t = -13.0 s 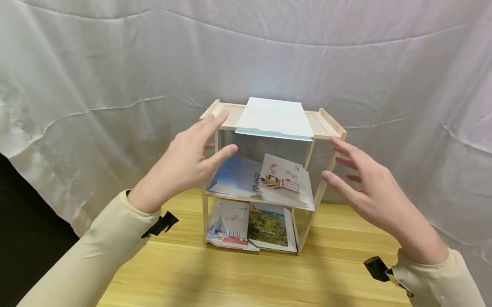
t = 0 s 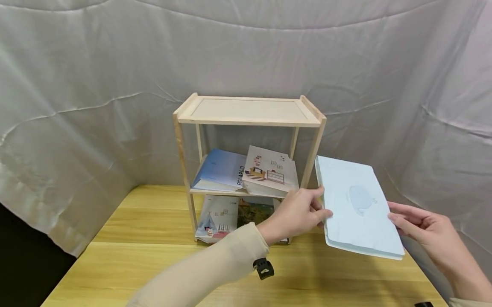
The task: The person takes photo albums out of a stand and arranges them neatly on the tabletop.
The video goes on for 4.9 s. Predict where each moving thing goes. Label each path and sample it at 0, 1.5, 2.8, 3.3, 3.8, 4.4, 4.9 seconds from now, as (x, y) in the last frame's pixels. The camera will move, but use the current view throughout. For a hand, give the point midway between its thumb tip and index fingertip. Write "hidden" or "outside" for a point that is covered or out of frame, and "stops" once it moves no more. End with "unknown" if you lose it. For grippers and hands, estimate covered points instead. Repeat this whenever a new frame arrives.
light blue photo album: (357, 205) (344, 237) (346, 242) (345, 241) (342, 244) stops
left hand: (330, 200) (324, 235) (328, 242) unknown
right hand: (389, 212) (373, 244) (371, 244) (370, 245) (371, 241) (361, 232) (349, 231)

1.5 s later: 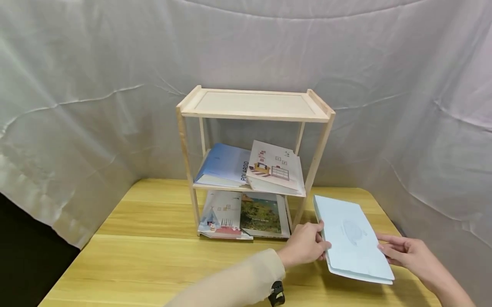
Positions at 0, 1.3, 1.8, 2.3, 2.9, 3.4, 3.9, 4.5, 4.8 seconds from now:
right hand: (378, 242) (376, 242) (374, 243) (376, 239) (366, 230) (354, 229) (345, 227) (339, 222) (337, 220)

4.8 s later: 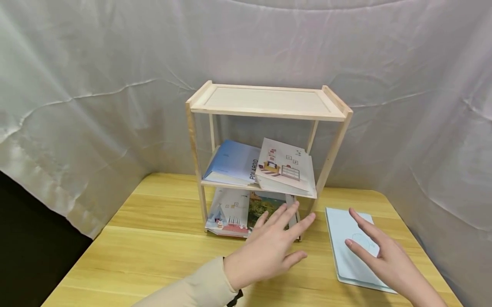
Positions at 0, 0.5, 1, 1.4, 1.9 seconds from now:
left hand: (313, 234) (303, 227) (288, 210) (277, 197) unknown
right hand: (349, 225) (344, 223) (333, 221) (325, 215) unknown

